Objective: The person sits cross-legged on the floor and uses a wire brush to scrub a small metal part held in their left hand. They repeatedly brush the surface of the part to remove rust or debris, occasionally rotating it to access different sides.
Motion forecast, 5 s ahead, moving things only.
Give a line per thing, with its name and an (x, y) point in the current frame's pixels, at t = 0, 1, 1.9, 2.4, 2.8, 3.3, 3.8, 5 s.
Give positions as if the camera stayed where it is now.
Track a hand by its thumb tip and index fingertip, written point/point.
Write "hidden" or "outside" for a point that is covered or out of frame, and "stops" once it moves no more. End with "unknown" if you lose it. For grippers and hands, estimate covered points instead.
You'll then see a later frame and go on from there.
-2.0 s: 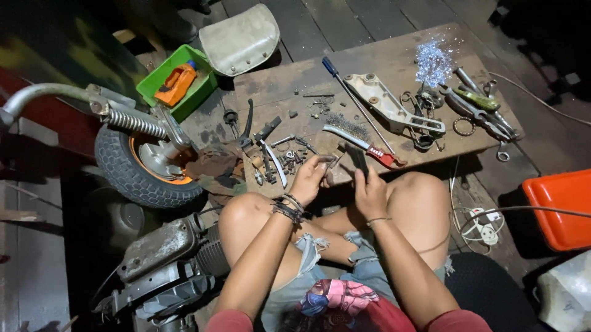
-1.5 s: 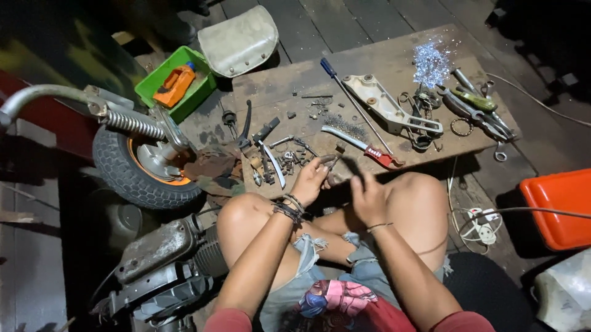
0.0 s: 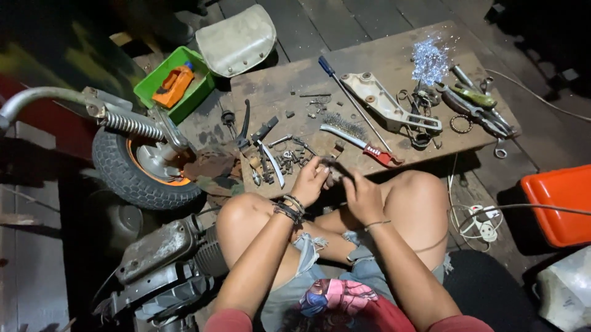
small metal part: (327, 163) (328, 154) (322, 152) (315, 148) (315, 149) (313, 151) (321, 156) (328, 153)
flat dark abrasive tool: (341, 170) (345, 164) (342, 150) (337, 146) (341, 148) (348, 142) (339, 157) (362, 127)
left hand: (326, 170)/(332, 162) (326, 159)/(331, 151) (326, 158)/(328, 148) (316, 154)/(319, 148) (314, 153)/(320, 149) (312, 159)/(318, 151) (320, 161)/(325, 155) (327, 156)/(332, 148)
right hand: (343, 180)/(349, 176) (355, 174)/(351, 163) (355, 162)/(349, 154) (345, 160)/(351, 158) (349, 161)/(352, 156) (354, 153)/(355, 149) (351, 169)/(353, 165) (368, 144)/(369, 141)

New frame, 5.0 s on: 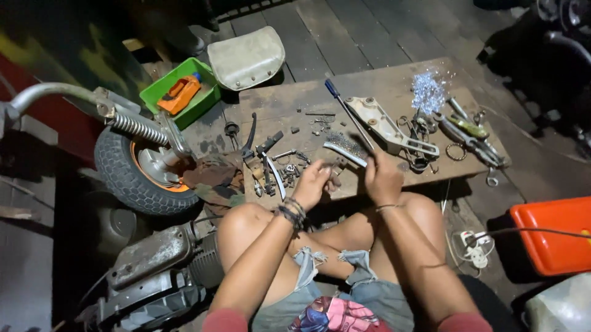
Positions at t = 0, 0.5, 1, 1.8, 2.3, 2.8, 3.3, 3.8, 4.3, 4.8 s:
small metal part: (330, 166) (324, 146) (326, 151) (326, 150) (329, 150) (323, 148) (318, 146) (324, 146) (327, 146) (320, 147)
flat dark abrasive tool: (364, 145) (360, 128) (339, 156) (339, 157) (356, 140) (379, 127) (350, 154) (338, 152) (363, 136) (333, 158)
left hand: (328, 169)/(334, 161) (323, 152)/(330, 147) (326, 159)/(333, 150) (328, 156)/(335, 150) (327, 155)/(334, 150) (324, 153)/(331, 147) (322, 148)/(319, 143) (322, 152)/(328, 147) stops
right hand: (368, 160)/(370, 158) (373, 145)/(372, 137) (352, 166)/(349, 156) (353, 170)/(350, 159) (369, 154)/(364, 142) (381, 143)/(384, 130) (351, 164)/(352, 152) (350, 167)/(344, 155) (366, 151)/(366, 140) (345, 173)/(341, 159)

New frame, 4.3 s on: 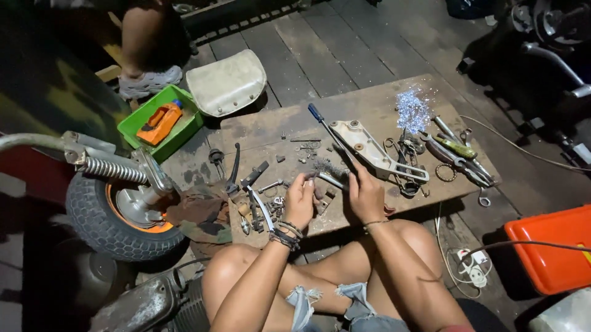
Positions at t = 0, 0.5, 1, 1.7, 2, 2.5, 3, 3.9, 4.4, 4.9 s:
flat dark abrasive tool: (347, 160) (319, 185) (333, 164) (332, 173) (326, 184) (336, 170) (340, 162) (326, 186) (336, 170) (337, 175)
right hand: (352, 176)/(350, 164) (333, 199)/(327, 186) (347, 186)/(341, 170) (346, 186)/(338, 173) (339, 196)/(331, 184) (350, 183)/(344, 171) (355, 180)/(349, 165) (339, 198)/(331, 182) (352, 185)/(345, 170) (351, 190)/(342, 174)

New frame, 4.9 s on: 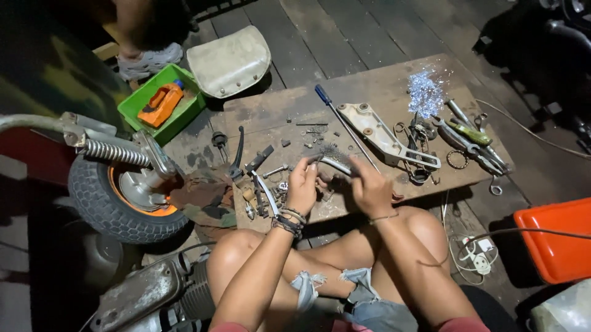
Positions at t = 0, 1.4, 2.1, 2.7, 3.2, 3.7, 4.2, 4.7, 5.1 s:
flat dark abrasive tool: (344, 160) (350, 150) (353, 150) (344, 156) (351, 158) (343, 154) (351, 150) (335, 162) (331, 164)
left hand: (311, 166)/(320, 158) (312, 166)/(322, 157) (312, 166)/(321, 161) (319, 168)/(329, 161) (316, 166)/(325, 159) (310, 161)/(316, 153) (312, 163)/(313, 149) (316, 166)/(321, 156) (319, 170)/(326, 160)
right hand: (358, 176)/(350, 159) (365, 168)/(358, 148) (367, 169)/(360, 149) (361, 169)/(353, 152) (363, 172)/(357, 156) (356, 172)/(353, 158) (356, 169)/(360, 153) (346, 173)/(345, 165) (344, 176)/(340, 166)

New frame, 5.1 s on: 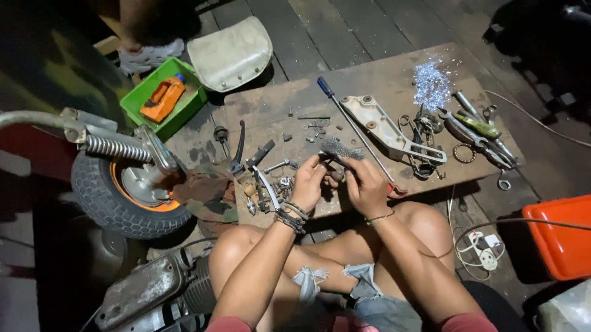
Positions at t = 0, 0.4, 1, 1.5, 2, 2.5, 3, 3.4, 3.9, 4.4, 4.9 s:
small metal part: (323, 160) (323, 161) (326, 166) (312, 154) (318, 159) (314, 157) (309, 152) (321, 161) (318, 156) (315, 165) (322, 161)
flat dark abrasive tool: (334, 160) (334, 160) (334, 159) (330, 164) (332, 167) (330, 165) (327, 166) (332, 160) (373, 143) (331, 166) (343, 175)
left hand: (323, 165)/(330, 155) (320, 165)/(327, 159) (330, 171)/(335, 165) (311, 159)/(316, 150) (323, 161)/(326, 159) (316, 163)/(321, 155) (307, 160)/(311, 147) (326, 169)/(331, 163) (318, 166)/(321, 154) (319, 175)/(319, 162) (322, 168)/(328, 161)
right hand: (348, 171)/(344, 161) (346, 172)/(341, 163) (345, 173)/(340, 164) (346, 175)/(340, 165) (343, 177)/(337, 166) (344, 177)/(338, 167) (344, 178)/(338, 168) (347, 173)/(342, 162) (380, 160)/(379, 149) (344, 181)/(340, 170) (355, 195)/(349, 182)

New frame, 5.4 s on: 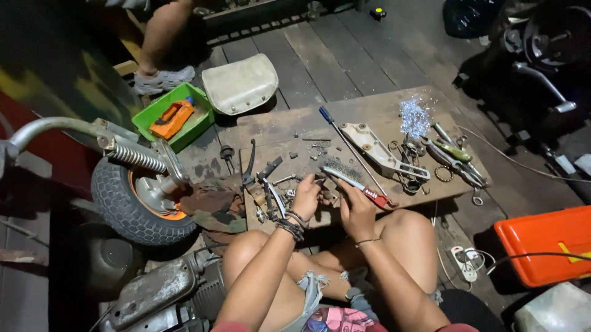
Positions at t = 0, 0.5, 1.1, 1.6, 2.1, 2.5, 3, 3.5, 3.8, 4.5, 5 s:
small metal part: (319, 179) (311, 175) (298, 163) (314, 173) (310, 173) (313, 177) (313, 177) (312, 178) (310, 180) (311, 180) (328, 185)
flat dark abrasive tool: (332, 180) (329, 180) (346, 112) (350, 163) (327, 181) (331, 178) (351, 168) (341, 174) (338, 177) (339, 180) (343, 169)
left hand: (321, 181)/(325, 178) (310, 178)/(316, 173) (299, 171)/(298, 160) (313, 175)/(318, 173) (310, 177)/(316, 172) (313, 182)/(319, 178) (313, 184)/(319, 178) (312, 183)/(319, 180) (309, 184)/(314, 184) (310, 186)/(315, 186) (330, 195)/(329, 191)
right hand: (342, 195)/(337, 182) (339, 194)/(336, 184) (358, 135)/(353, 126) (359, 186)/(362, 179) (339, 197)/(341, 199) (344, 194)/(342, 190) (358, 187)/(360, 185) (353, 192)/(351, 190) (351, 193)/(348, 194) (351, 193)/(354, 197) (338, 188)/(340, 194)

